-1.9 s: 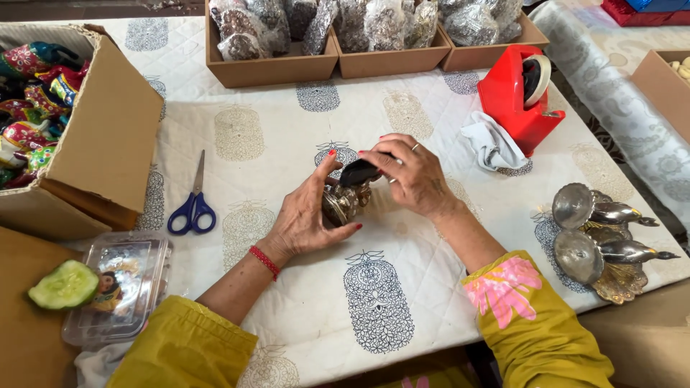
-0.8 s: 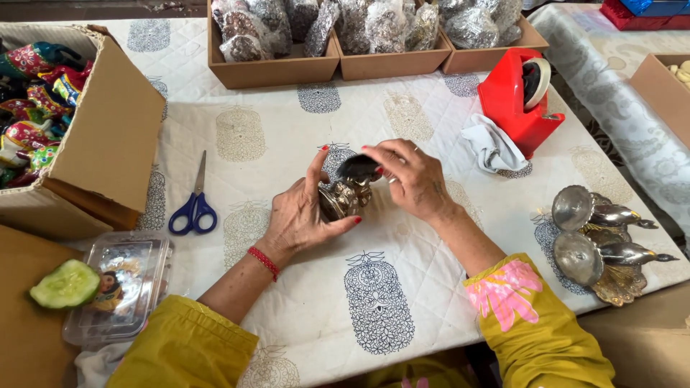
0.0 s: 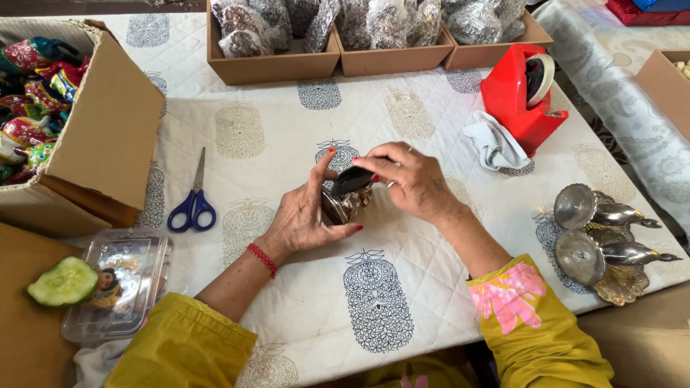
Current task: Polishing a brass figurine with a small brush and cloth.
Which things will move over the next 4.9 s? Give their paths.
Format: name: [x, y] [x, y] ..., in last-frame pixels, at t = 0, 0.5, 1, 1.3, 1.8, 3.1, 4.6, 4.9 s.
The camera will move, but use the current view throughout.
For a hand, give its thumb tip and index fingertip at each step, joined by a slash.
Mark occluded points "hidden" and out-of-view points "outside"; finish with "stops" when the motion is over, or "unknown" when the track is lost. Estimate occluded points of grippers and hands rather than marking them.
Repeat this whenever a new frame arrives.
ornate brass figurine with a bowl: [345, 202] [345, 190] [354, 201] [353, 203] [342, 195] [337, 192] [339, 188] [341, 184]
small black brush: [354, 179] [374, 150] [371, 163] [358, 176] [358, 175] [352, 174] [353, 165] [370, 157]
left hand: [355, 229]/[328, 150] [344, 216]/[330, 152] [358, 243]/[333, 153] [360, 229]/[332, 152] [335, 216]/[323, 147] [357, 225]/[321, 145] [344, 216]/[322, 149] [351, 216]/[321, 149]
right hand: [394, 175]/[356, 161] [404, 159]/[378, 135] [402, 168]/[373, 149] [384, 175]/[359, 159] [382, 175]/[360, 158] [357, 185]/[359, 166] [360, 177]/[364, 146] [367, 173]/[374, 142]

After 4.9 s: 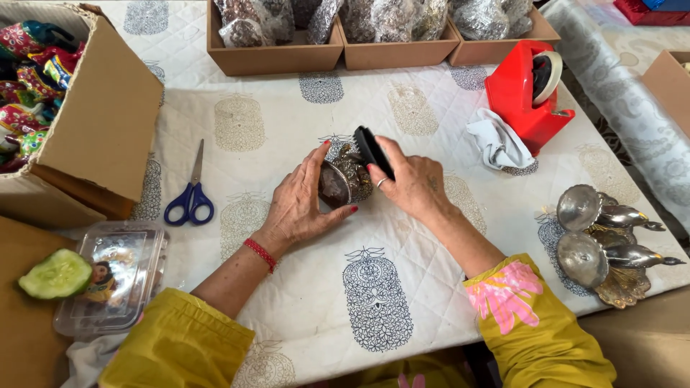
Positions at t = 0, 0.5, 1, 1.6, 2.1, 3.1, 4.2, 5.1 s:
small black brush: [373, 153] [358, 165] [371, 156] [364, 157] [365, 155] [380, 143] [358, 171] [358, 169]
left hand: [353, 212]/[324, 144] [358, 216]/[313, 146] [330, 206]/[323, 155] [323, 190]/[312, 171] [352, 208]/[321, 152] [345, 205]/[375, 180] [352, 207]/[323, 138] [347, 196]/[324, 148]
right hand: [370, 170]/[378, 138] [369, 175]/[371, 147] [373, 172]/[375, 142] [366, 173]/[368, 142] [365, 172]/[369, 140] [382, 157]/[388, 128] [358, 188]/[358, 152] [359, 182]/[361, 149]

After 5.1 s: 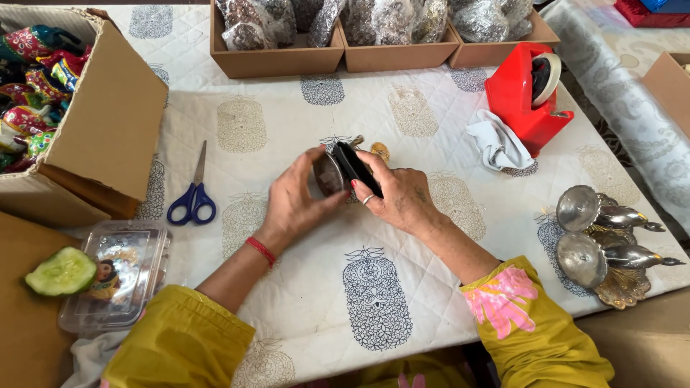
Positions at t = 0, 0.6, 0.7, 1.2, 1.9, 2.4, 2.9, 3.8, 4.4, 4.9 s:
ornate brass figurine with a bowl: [334, 172] [347, 192] [343, 184] [343, 186] [333, 175] [335, 176] [332, 171] [336, 174] [332, 173] [329, 180]
small black brush: [357, 169] [365, 160] [361, 161] [361, 162] [361, 160] [355, 160] [363, 157] [362, 158] [375, 148] [367, 156]
left hand: [346, 196]/[323, 149] [349, 216]/[346, 169] [348, 210]/[336, 159] [348, 212]/[335, 161] [341, 198]/[317, 151] [343, 201]/[320, 152] [343, 192]/[311, 148] [336, 207]/[322, 142] [338, 200]/[317, 150] [329, 188]/[308, 164]
right hand: [358, 182]/[360, 150] [365, 173]/[368, 142] [364, 174]/[368, 143] [360, 177]/[366, 145] [362, 175]/[368, 145] [358, 177]/[363, 148] [365, 172]/[369, 145] [364, 174]/[369, 145] [371, 163]/[382, 134] [365, 172]/[373, 138]

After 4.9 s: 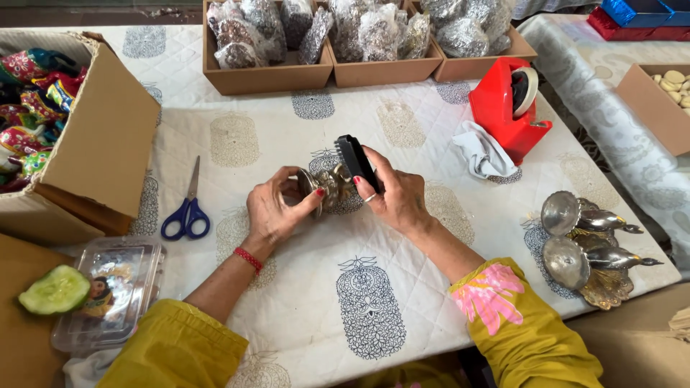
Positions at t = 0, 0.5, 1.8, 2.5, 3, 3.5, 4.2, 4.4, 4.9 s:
small black brush: [357, 164] [359, 164] [356, 172] [350, 173] [359, 166] [348, 171] [342, 180] [353, 169] [348, 169]
left hand: [321, 196]/[301, 174] [331, 197]/[311, 168] [321, 214]/[301, 148] [334, 219]/[315, 157] [336, 220]/[312, 152] [335, 216]/[310, 152] [332, 214]/[315, 156] stops
right hand: [356, 179]/[363, 147] [357, 177]/[366, 144] [355, 186]/[359, 158] [353, 185]/[355, 156] [360, 177]/[366, 152] [355, 182]/[359, 155] [344, 190]/[348, 157] [351, 184]/[357, 153] [352, 184]/[355, 157]

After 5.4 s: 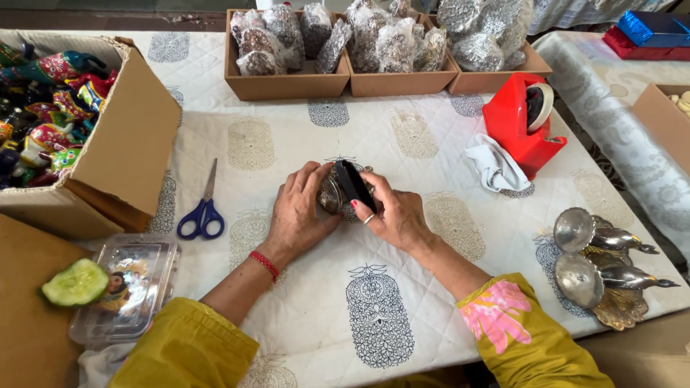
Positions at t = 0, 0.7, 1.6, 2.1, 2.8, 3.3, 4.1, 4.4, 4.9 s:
ornate brass figurine with a bowl: [335, 194] [331, 185] [333, 179] [335, 181] [328, 181] [326, 176] [343, 192] stops
small black brush: [354, 186] [357, 180] [365, 168] [367, 170] [366, 181] stops
left hand: [339, 220]/[327, 163] [347, 201]/[319, 170] [339, 211]/[312, 157] [338, 211]/[318, 157] [334, 205]/[305, 151] [335, 203]/[296, 154] [352, 221]/[326, 167] stops
right hand: [355, 203]/[363, 171] [361, 194]/[368, 166] [369, 184]/[377, 160] [372, 186]/[380, 163] [370, 191]/[374, 171] stops

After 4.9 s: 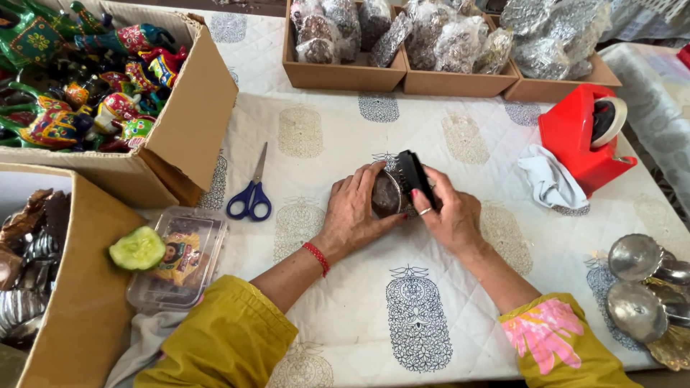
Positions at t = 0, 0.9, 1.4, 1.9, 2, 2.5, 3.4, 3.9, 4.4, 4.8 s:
small black brush: [415, 179] [416, 180] [423, 173] [412, 177] [413, 179] [434, 167] [433, 170] [423, 172] [409, 179] [416, 174]
right hand: [415, 193]/[425, 167] [414, 193]/[424, 170] [423, 188]/[430, 167] [418, 189]/[426, 165] [415, 191]/[423, 166] [430, 180]/[440, 161] [430, 185]/[441, 164] [424, 186]/[431, 163] [414, 193]/[422, 165] [419, 188]/[427, 165]

